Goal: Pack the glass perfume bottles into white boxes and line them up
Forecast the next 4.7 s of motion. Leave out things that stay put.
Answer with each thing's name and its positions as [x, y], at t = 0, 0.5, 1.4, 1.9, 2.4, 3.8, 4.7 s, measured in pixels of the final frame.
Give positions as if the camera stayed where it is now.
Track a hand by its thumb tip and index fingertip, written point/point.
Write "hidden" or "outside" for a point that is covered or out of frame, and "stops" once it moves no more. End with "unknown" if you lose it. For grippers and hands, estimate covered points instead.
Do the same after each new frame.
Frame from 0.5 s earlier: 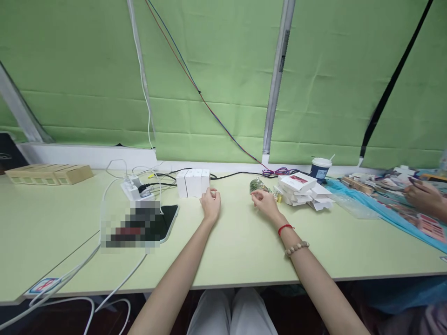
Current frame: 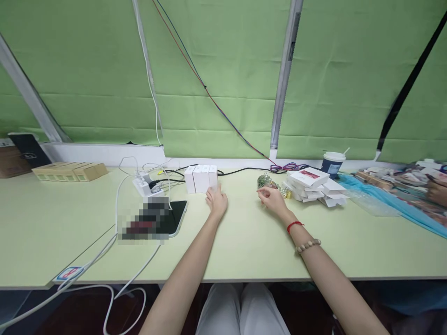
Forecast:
small white box: [213, 178] [213, 178] [213, 178] [213, 178] [217, 178] [220, 180] [224, 180]
left hand: [222, 194]/[220, 185] [225, 193]/[219, 187] [230, 191]/[222, 185] [224, 189]/[218, 184] [226, 193]/[223, 185] [231, 199]/[228, 186] [231, 195]/[231, 182]

